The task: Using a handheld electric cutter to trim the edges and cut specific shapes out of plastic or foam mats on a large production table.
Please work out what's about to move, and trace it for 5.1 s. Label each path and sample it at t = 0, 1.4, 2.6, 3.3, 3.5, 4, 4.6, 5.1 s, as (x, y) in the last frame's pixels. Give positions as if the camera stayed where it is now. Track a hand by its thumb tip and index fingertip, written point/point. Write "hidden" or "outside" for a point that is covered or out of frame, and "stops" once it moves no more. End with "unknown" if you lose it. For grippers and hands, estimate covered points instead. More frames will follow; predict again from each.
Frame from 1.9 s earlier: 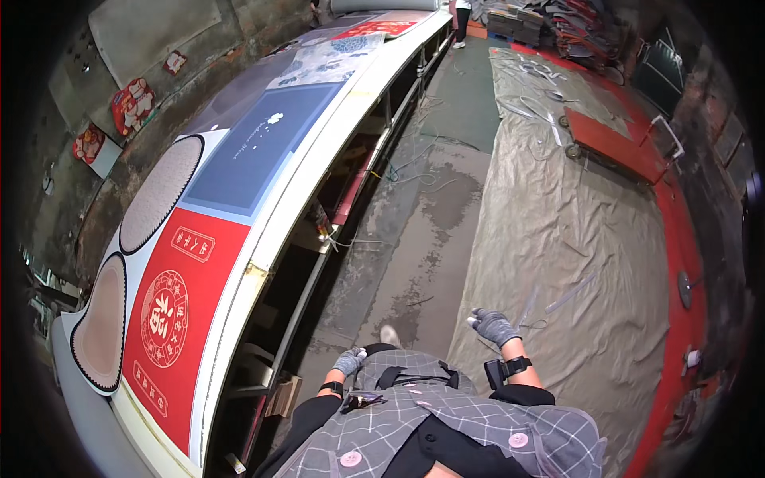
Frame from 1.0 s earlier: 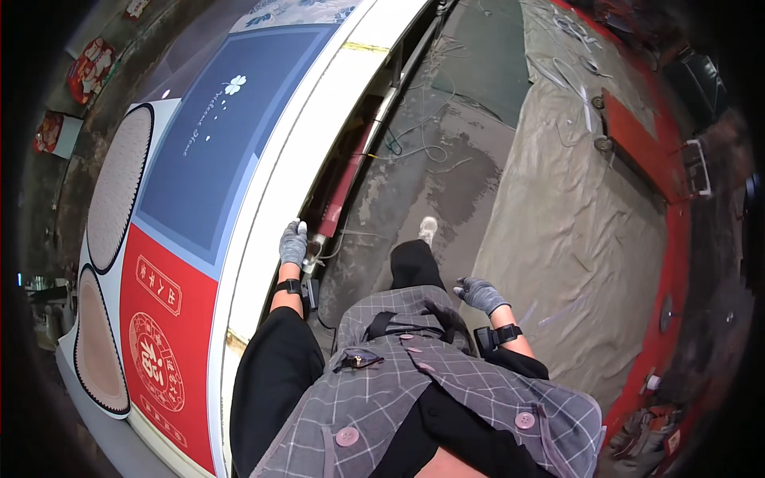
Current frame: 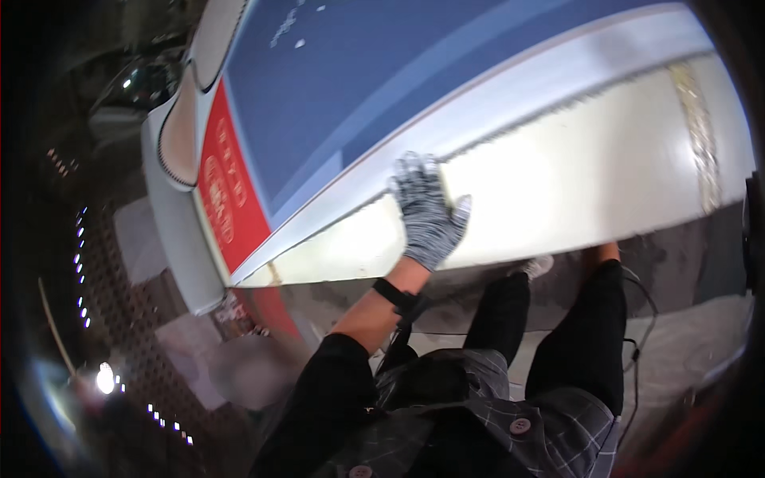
left hand: (466, 196)/(425, 154) (474, 181)/(438, 145) (547, 49)/(564, 49) (570, 6)/(592, 11) outside outside (541, 10)/(547, 40) (551, 7)/(554, 38)

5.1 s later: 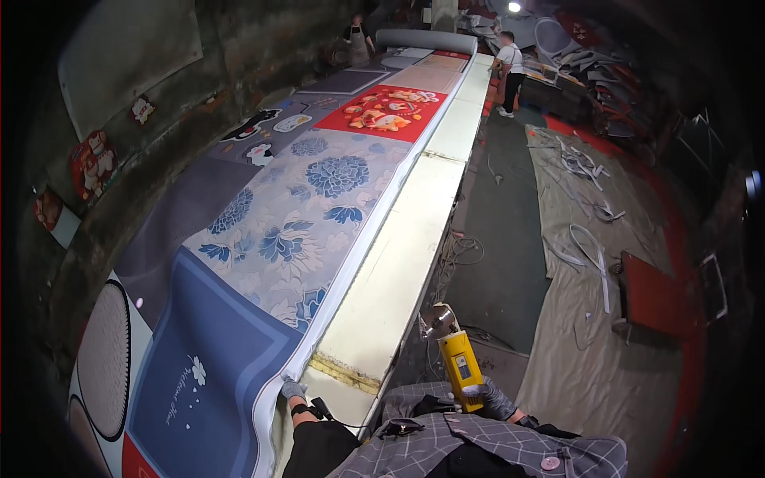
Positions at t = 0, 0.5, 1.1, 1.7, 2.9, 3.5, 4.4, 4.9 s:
yellow electric rotary cutter: (458, 361) (470, 359) (474, 360) (475, 362) (385, 368) (466, 287) (496, 195) (468, 157)
left hand: (278, 370)/(290, 380) (273, 368)/(284, 378) (275, 367)/(284, 374) (273, 366)/(284, 373) (284, 384)/(296, 391) (319, 329)/(329, 327) (362, 275)/(366, 278) (374, 247)/(374, 250)
right hand: (467, 390)/(455, 380) (479, 390)/(465, 379) (484, 390)/(471, 381) (487, 390)/(474, 382) (400, 391)/(396, 385) (471, 307)/(461, 302) (504, 205)/(501, 206) (478, 166)/(476, 166)

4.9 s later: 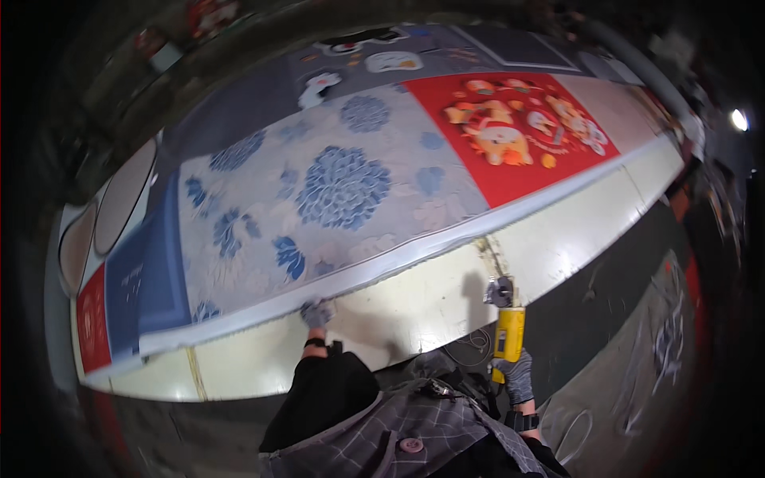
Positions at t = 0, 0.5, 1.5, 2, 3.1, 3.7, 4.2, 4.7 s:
yellow electric rotary cutter: (508, 329) (529, 274) (531, 263) (516, 239) (483, 185) (461, 151) (445, 126) (430, 105)
left hand: (322, 299)/(318, 302) (362, 270)/(354, 264) (409, 225)/(383, 222) (409, 225)/(384, 221) (410, 227)/(385, 223) (410, 232)/(385, 226) stops
right hand: (494, 360)/(500, 350) (530, 299)/(532, 290) (540, 286)/(539, 275) (521, 264)/(522, 252) (484, 207)/(487, 201) (461, 171)/(462, 168) (446, 141)/(447, 141) (429, 117)/(431, 118)

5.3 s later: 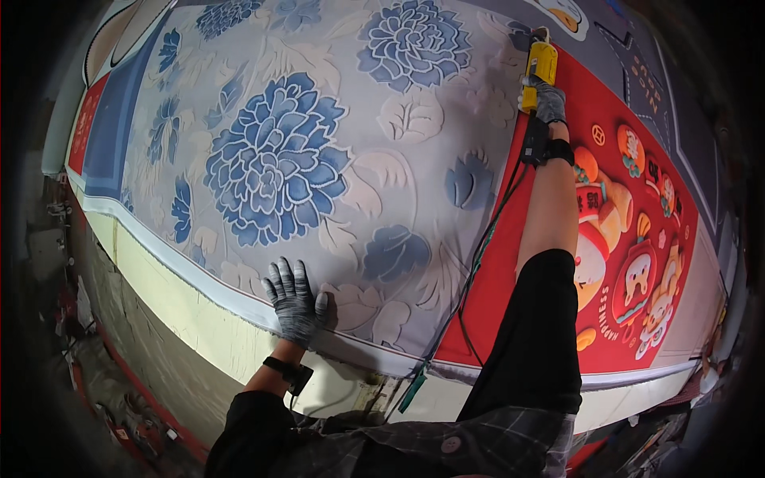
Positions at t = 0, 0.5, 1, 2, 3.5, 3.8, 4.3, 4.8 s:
yellow electric rotary cutter: (540, 67) (541, 58) (541, 60) (506, 407) (497, 363) (486, 352) (460, 341) (464, 331)
long white mat edge strip: hidden hidden hidden hidden (347, 309) (349, 311) (335, 320) (336, 318)
left hand: (324, 294)/(295, 264) (326, 296)/(296, 264) (328, 295)/(300, 265) (336, 278)/(310, 251) (371, 320)/(375, 327) (372, 324)/(377, 333) (368, 330)/(374, 339) (368, 330)/(373, 336)
right hand: (522, 78)/(525, 81) (522, 69)/(526, 73) (525, 74)/(528, 76) (480, 441)/(494, 416) (514, 389)/(522, 364) (506, 379)/(510, 352) (484, 371)/(485, 341) (484, 362)/(488, 330)

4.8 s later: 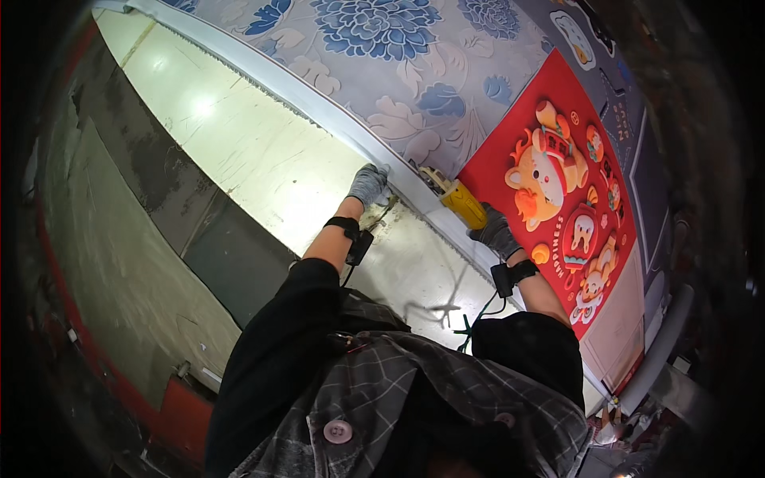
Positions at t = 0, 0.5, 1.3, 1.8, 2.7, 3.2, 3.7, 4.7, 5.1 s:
yellow electric rotary cutter: (459, 202) (462, 202) (458, 196) (425, 158) (327, 73) (284, 38) (249, 21) (210, 8) (213, 13)
long white mat edge strip: (365, 146) (368, 147) (368, 148) (378, 155) (260, 170) (205, 162) (183, 147) (154, 71) (149, 61)
left hand: (390, 164)/(386, 178) (394, 165)/(390, 179) (392, 165)/(388, 178) (393, 174)/(391, 181) (230, 220)/(229, 225) (169, 224)/(172, 233) (126, 222)/(128, 231) (139, 32)/(141, 41) (167, 3)/(167, 11)
right hand: (470, 235)/(477, 209) (470, 236)/(476, 212) (469, 228)/(475, 204) (430, 192)/(442, 163) (331, 104)/(343, 82) (287, 62)/(298, 45) (251, 40)/(263, 24) (207, 23)/(218, 9) (207, 25)/(220, 13)

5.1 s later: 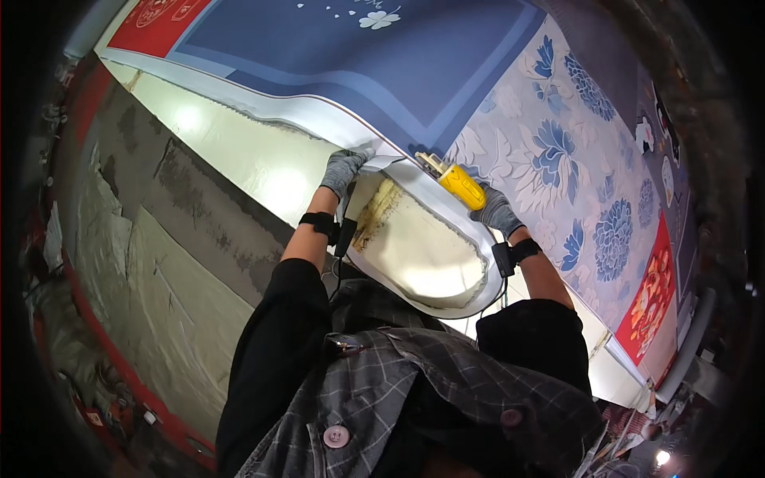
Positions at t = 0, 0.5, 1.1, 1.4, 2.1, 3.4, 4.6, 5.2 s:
yellow electric rotary cutter: (458, 184) (437, 167) (410, 142) (388, 130) (335, 111) (212, 63) (164, 48) (149, 45)
long white mat edge strip: (466, 308) (459, 304) (452, 298) (400, 217) (267, 208) (178, 188) (116, 128) (117, 120)
left hand: (372, 148)/(368, 160) (365, 142)/(358, 149) (379, 155)/(367, 157) (361, 178)/(353, 187) (257, 218)/(261, 222) (114, 278)/(124, 275) (74, 170)/(78, 171) (77, 162)/(79, 162)
right hand: (467, 213)/(472, 190) (452, 198)/(454, 168) (433, 173)/(437, 150) (408, 160)/(415, 141) (349, 138)/(361, 117) (215, 78)/(224, 63) (162, 58)/(170, 46) (146, 54)/(157, 39)

